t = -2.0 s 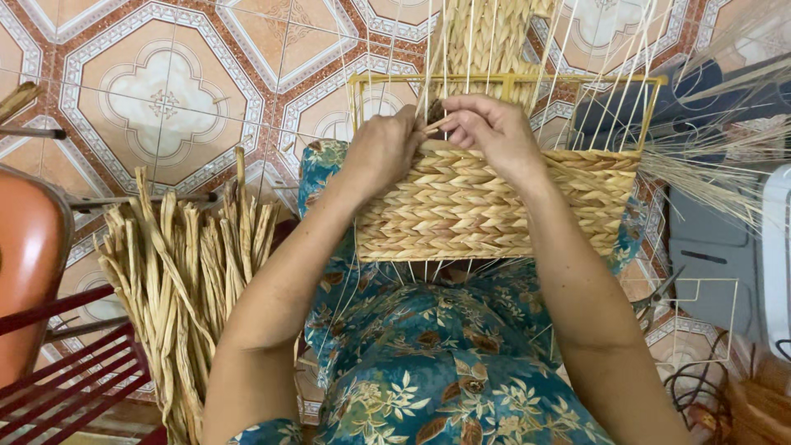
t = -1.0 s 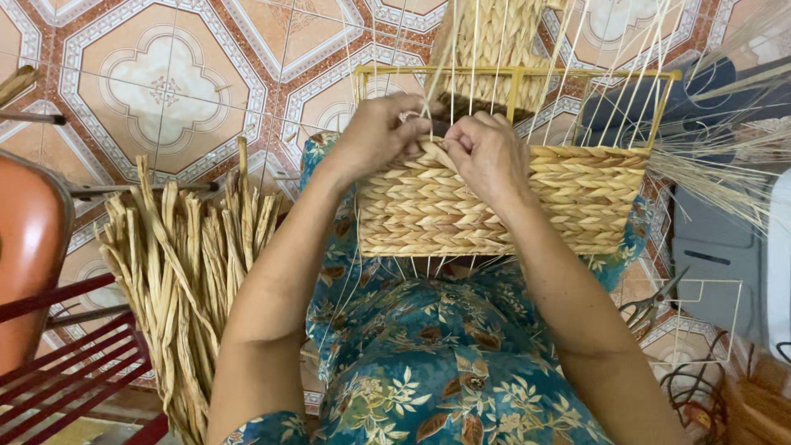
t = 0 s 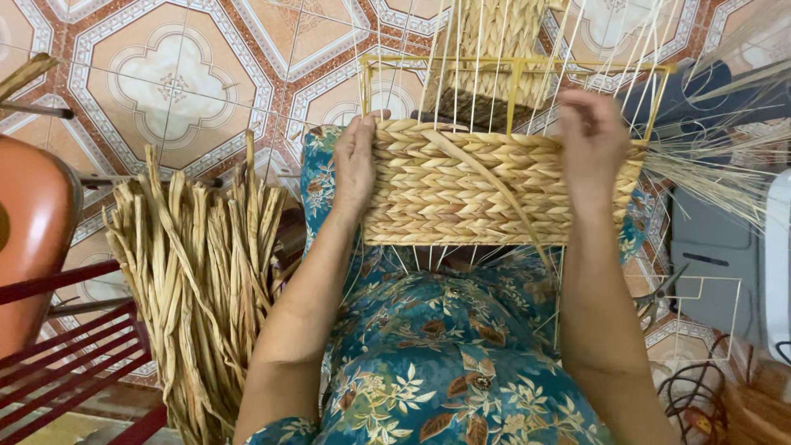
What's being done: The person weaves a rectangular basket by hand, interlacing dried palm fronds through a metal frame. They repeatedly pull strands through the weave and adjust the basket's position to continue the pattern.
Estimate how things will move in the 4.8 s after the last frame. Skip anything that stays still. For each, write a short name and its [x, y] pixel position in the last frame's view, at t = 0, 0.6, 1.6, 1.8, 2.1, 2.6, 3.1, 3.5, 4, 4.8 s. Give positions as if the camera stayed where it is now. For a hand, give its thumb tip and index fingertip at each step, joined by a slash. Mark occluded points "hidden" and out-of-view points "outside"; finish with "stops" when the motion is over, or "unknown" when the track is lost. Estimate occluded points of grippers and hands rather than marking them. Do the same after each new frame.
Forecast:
rectangular woven basket on yellow metal frame: [501, 179] [495, 182] [496, 184] [495, 181] [497, 183] [498, 185] [496, 186] [493, 185] [490, 183] [484, 178]
dried palm strand: [504, 192] [504, 192] [506, 171] [512, 152] [516, 93] [486, 35] [289, 259] [423, 242] [404, 250] [404, 250]
left hand: [367, 118]/[386, 115] [361, 106]/[381, 111] [415, 119]/[411, 115] [402, 126]/[403, 123] [413, 127]/[412, 111] [406, 116]/[392, 112] [378, 145]/[393, 139] [385, 127]/[380, 116] [491, 385]/[518, 394] [444, 319]/[472, 308]
right hand: [565, 111]/[567, 97] [621, 199]/[615, 191] [498, 173]/[489, 157] [514, 155]/[507, 148] [536, 96]/[521, 93] [424, 145]/[433, 127] [434, 129]/[441, 130] [436, 134]/[442, 134] [457, 140]/[453, 129] [457, 136]/[454, 124]

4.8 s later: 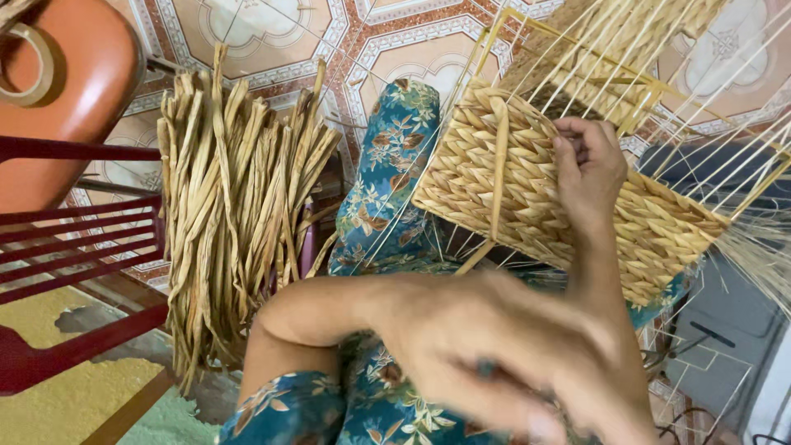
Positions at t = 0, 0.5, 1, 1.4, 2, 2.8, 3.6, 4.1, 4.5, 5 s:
dried palm strand: [493, 235] [493, 235] [493, 235] [493, 235] [493, 235] [521, 232] [546, 225] [658, 180] [658, 180] [596, 136]
long pale dried palm strand: hidden [194, 164] [363, 164] [510, 221] [549, 268] [551, 123] [509, 108] [651, 142] [507, 227] [569, 219]
left hand: [552, 323]/[589, 322] [239, 163]/[206, 157] [349, 188]/[361, 182] [495, 234]/[499, 221] [530, 268]/[539, 253] [503, 104]/[500, 93] [505, 99]/[496, 93] [517, 118]/[518, 113] [514, 103]/[517, 101] [521, 112]/[523, 111]
right hand: [559, 141]/[561, 127] [571, 155]/[571, 141] [537, 176]/[536, 139] [652, 170]/[631, 166] [710, 188]/[692, 174] [550, 126]/[553, 117] [507, 114]/[522, 106] [570, 129]/[564, 118] [563, 81]/[559, 78] [583, 147]/[595, 124]

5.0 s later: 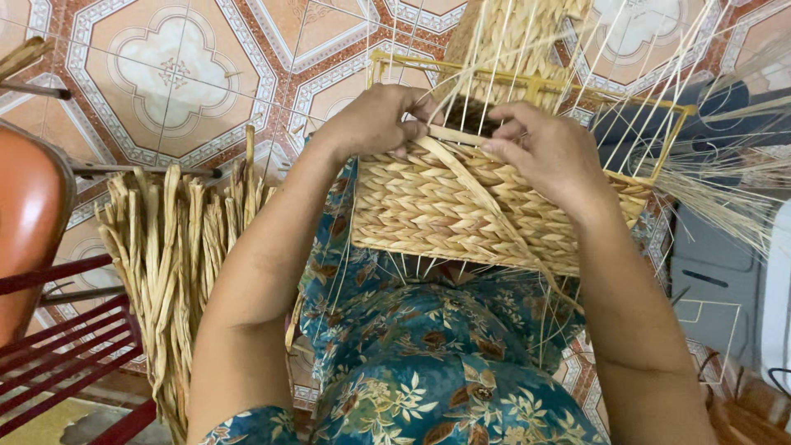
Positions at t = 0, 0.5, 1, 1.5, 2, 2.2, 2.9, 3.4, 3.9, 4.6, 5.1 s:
dried palm strand: [476, 141] [455, 135] [459, 142] [463, 150] [485, 198] [485, 198] [466, 165] [535, 80] [561, 71] [513, 158] [547, 163]
long pale dried palm strand: [497, 213] [455, 157] [547, 180] [542, 115] [619, 142] [633, 114] [586, 203] [594, 215] [572, 210] [572, 210] [491, 190]
left hand: [423, 125]/[427, 123] [410, 97]/[409, 95] [438, 128]/[433, 125] [437, 129]/[440, 124] [444, 123]/[444, 125] [455, 135]/[451, 132] [449, 117]/[441, 100] [458, 126]/[450, 115] [453, 126]/[455, 126] [470, 122]/[470, 132] [468, 123]/[463, 111]
right hand: [488, 143]/[495, 119] [452, 167]/[471, 151] [462, 134]/[465, 118] [459, 98]/[456, 90] [502, 127]/[502, 106] [464, 145]/[472, 120] [474, 178]/[481, 167] [482, 131]/[482, 121] [476, 116]/[473, 106] [511, 167]/[520, 167] [490, 188]/[495, 185]

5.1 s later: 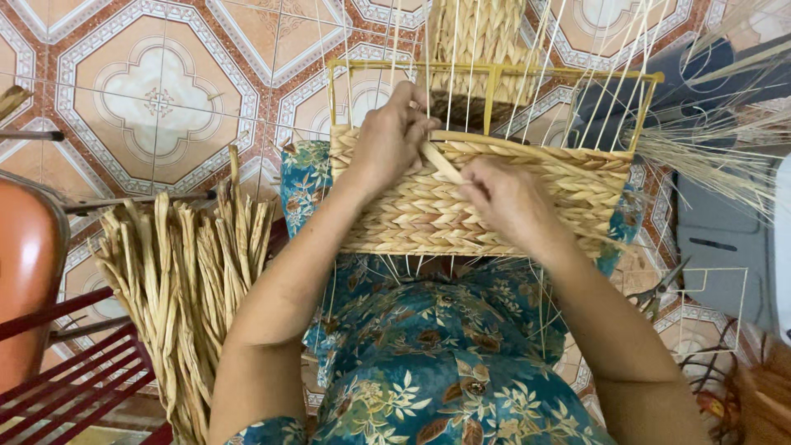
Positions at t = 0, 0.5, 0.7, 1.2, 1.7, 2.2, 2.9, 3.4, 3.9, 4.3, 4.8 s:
dried palm strand: [519, 148] [607, 112] [462, 158] [477, 169] [493, 179] [563, 164] [516, 119] [518, 147] [559, 146] [599, 146] [512, 152]
long pale dried palm strand: [467, 183] [583, 77] [561, 58] [583, 123] [536, 159] [493, 152] [509, 180] [509, 180] [645, 117] [546, 51] [546, 49]
left hand: [432, 120]/[426, 107] [443, 128]/[433, 128] [443, 129]/[435, 118] [445, 128]/[438, 125] [455, 120]/[457, 128] [457, 143]/[464, 128] [465, 128]/[462, 124] [451, 106]/[448, 99] [490, 131]/[478, 127] [482, 150]/[469, 146] [481, 130]/[479, 129]
right hand: [465, 181]/[471, 177] [471, 139]/[467, 129] [472, 125]/[464, 115] [520, 125]/[499, 122] [512, 164]/[522, 165] [508, 168]/[493, 167] [495, 137]/[505, 123] [515, 154]/[527, 155] [530, 126]/[539, 120] [476, 129]/[478, 120] [501, 105]/[495, 103]

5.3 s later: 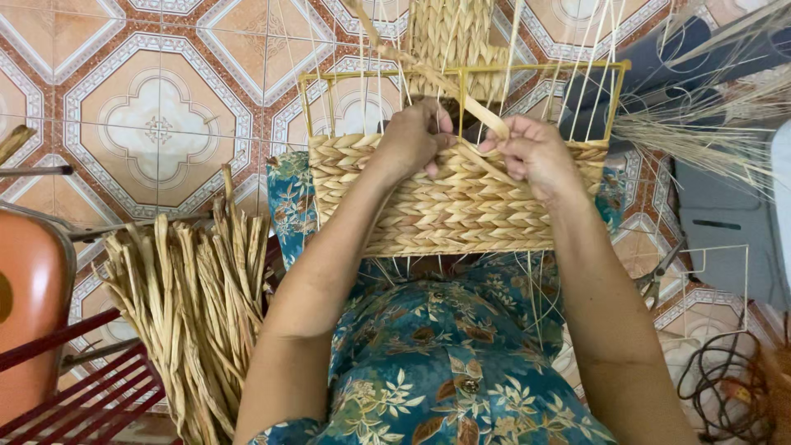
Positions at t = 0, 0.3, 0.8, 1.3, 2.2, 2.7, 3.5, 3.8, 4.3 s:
rectangular woven basket on yellow metal frame: [457, 184] [453, 181] [451, 178] [452, 183] [448, 178] [453, 174] [446, 173] stops
dried palm strand: [492, 168] [492, 168] [500, 173] [513, 83] [514, 139] stops
long pale dried palm strand: [476, 109] [497, 105] [537, 153] [532, 154] [507, 174] stops
long brownish dried palm strand: hidden hidden hidden hidden hidden hidden [175, 287] [176, 279] [169, 237]
left hand: [451, 138]/[444, 133] [383, 86]/[381, 78] [430, 136]/[443, 118] [468, 132]/[466, 133] [468, 118]/[476, 108] [188, 224]/[189, 215] [198, 279]/[186, 280] [194, 272]/[186, 275] [176, 244]/[183, 228]
right hand: [501, 140]/[492, 136] [516, 154]/[504, 140] [534, 192]/[521, 185] [498, 130]/[487, 124] [521, 146]/[541, 151] [591, 158]/[582, 149] [581, 175]/[574, 168] [581, 172]/[572, 165] [622, 170]/[630, 153]

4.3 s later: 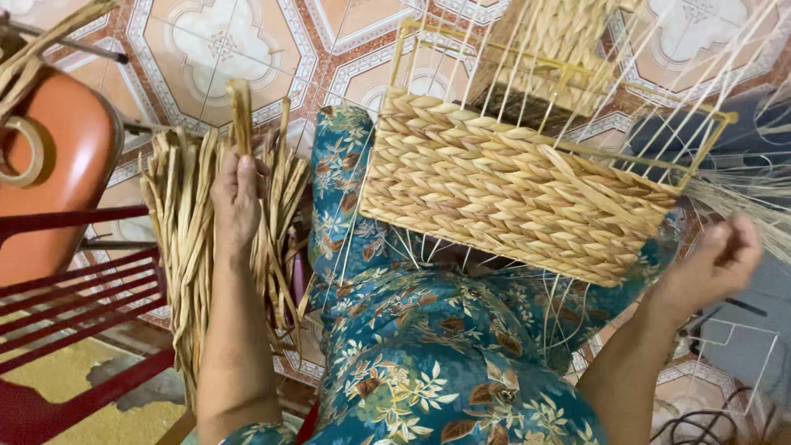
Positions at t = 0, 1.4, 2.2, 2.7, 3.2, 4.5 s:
rectangular woven basket on yellow metal frame: [524, 177] [508, 188] [523, 191] [514, 193] stops
long brownish dried palm strand: [243, 148] outside [701, 249] [704, 242] [698, 252] [714, 273]
left hand: [248, 158]/[258, 144] [535, 188]/[548, 173] [562, 182]/[567, 176] [554, 154]/[553, 145] [554, 170]/[552, 162] [568, 152]/[558, 146]
right hand: [725, 230]/[740, 215] [774, 268]/[786, 261] [583, 198]/[593, 192] [569, 160]/[575, 163] [547, 161]/[552, 159] [596, 164]/[593, 149]

